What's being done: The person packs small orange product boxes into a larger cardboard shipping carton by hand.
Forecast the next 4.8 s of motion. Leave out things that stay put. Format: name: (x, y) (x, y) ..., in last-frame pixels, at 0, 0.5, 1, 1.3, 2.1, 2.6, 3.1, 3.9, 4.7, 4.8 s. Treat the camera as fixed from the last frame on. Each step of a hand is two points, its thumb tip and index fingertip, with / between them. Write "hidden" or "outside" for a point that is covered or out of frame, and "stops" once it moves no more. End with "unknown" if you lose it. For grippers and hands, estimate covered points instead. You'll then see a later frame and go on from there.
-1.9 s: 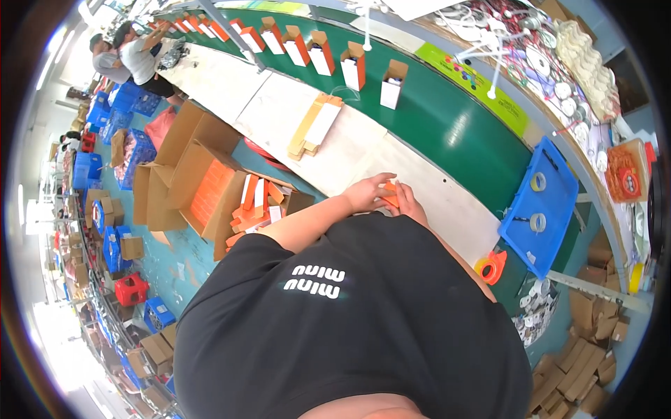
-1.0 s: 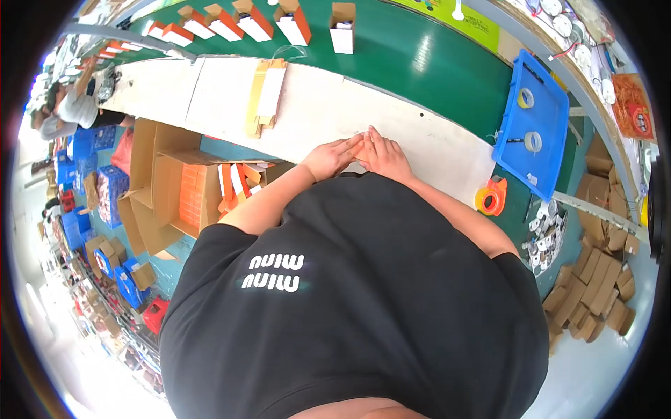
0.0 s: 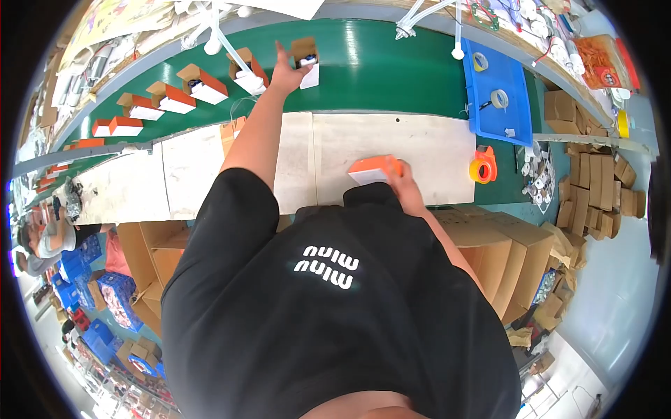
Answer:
orange and white product box: (374, 170) (416, 176) (417, 176) (416, 180) (426, 188) (424, 182) (419, 186) (434, 172) (430, 162) (430, 162)
orange and white product box: (306, 63) (342, 147) (349, 177) (345, 179) (352, 175) stops
left hand: (312, 63)/(283, 45) (341, 151)/(330, 130) (344, 189)/(333, 163) (339, 194)/(320, 168) (414, 196)/(420, 190) (411, 193)/(420, 188) (408, 191)/(419, 173) (327, 197)/(330, 191) (341, 173)/(338, 156) (339, 169)/(338, 150)
right hand: (389, 181)/(390, 159) (435, 158)/(429, 148) (419, 173)/(413, 158) (414, 178)/(409, 167) (411, 191)/(424, 157) (408, 189)/(423, 156) (410, 191)/(418, 162) (427, 152)/(433, 139) (350, 172)/(344, 157) (350, 173)/(344, 158)

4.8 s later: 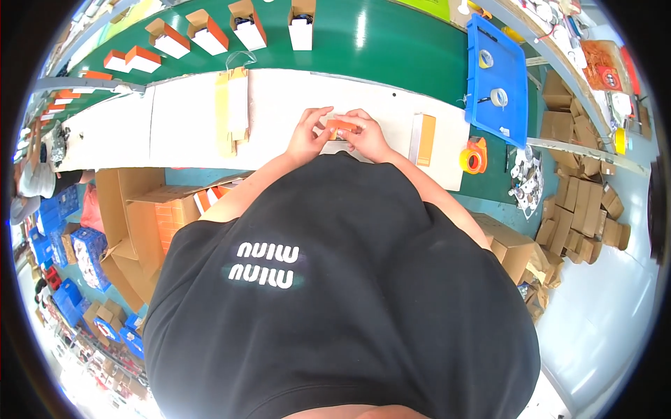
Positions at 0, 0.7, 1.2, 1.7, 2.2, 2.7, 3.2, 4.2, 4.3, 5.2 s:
orange and white product box: (340, 130) (333, 136) (334, 135) (333, 135) (333, 135) (336, 136) (347, 141) (438, 140) stops
orange and white product box: (302, 24) (302, 24) (302, 24) (302, 24) (302, 24) (302, 24) (302, 24) (364, 119) (365, 118) (336, 134)
left hand: (329, 128)/(331, 109) (330, 146)/(340, 119) (324, 142)/(336, 119) (327, 140)/(335, 120) (329, 139)/(336, 120) (332, 142)/(337, 123) (332, 114)/(338, 104) (337, 138)/(339, 112) (337, 138)/(341, 112) (342, 145)/(355, 126)
right hand: (339, 134)/(336, 118) (336, 150)/(340, 125) (332, 152)/(334, 125) (332, 154)/(339, 125) (334, 153)/(340, 124) (334, 154)/(338, 126) (356, 150)/(373, 128) (406, 119)/(409, 103) (394, 122)/(394, 105) (355, 144)/(356, 124)

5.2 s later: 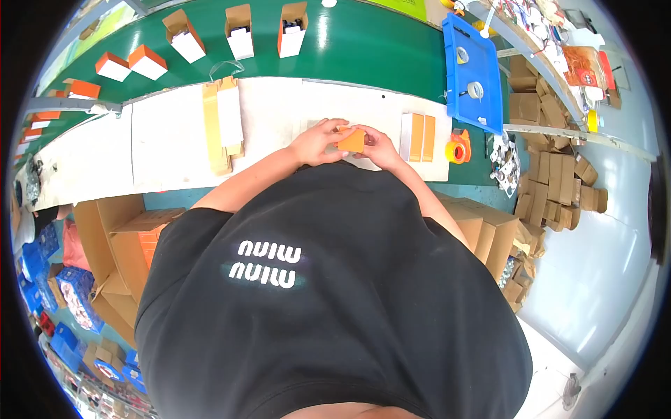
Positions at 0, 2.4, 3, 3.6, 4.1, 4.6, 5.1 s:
orange and white product box: (351, 141) (357, 139) (457, 143) (436, 139) stops
orange and white product box: (292, 29) (292, 29) (327, 29) (373, 98) (369, 129) (363, 138) (358, 140)
left hand: (343, 150)/(355, 131) (359, 145)/(365, 134) (312, 45)/(278, 25) (334, 119)/(324, 97) (329, 143)/(336, 124) (343, 143)/(350, 132) (343, 149)/(356, 134)
right hand: (352, 148)/(351, 128) (357, 147)/(365, 131) (458, 145)/(480, 137) (425, 118)/(441, 112) (351, 134)/(344, 126) (356, 150)/(355, 125) (354, 153)/(357, 132)

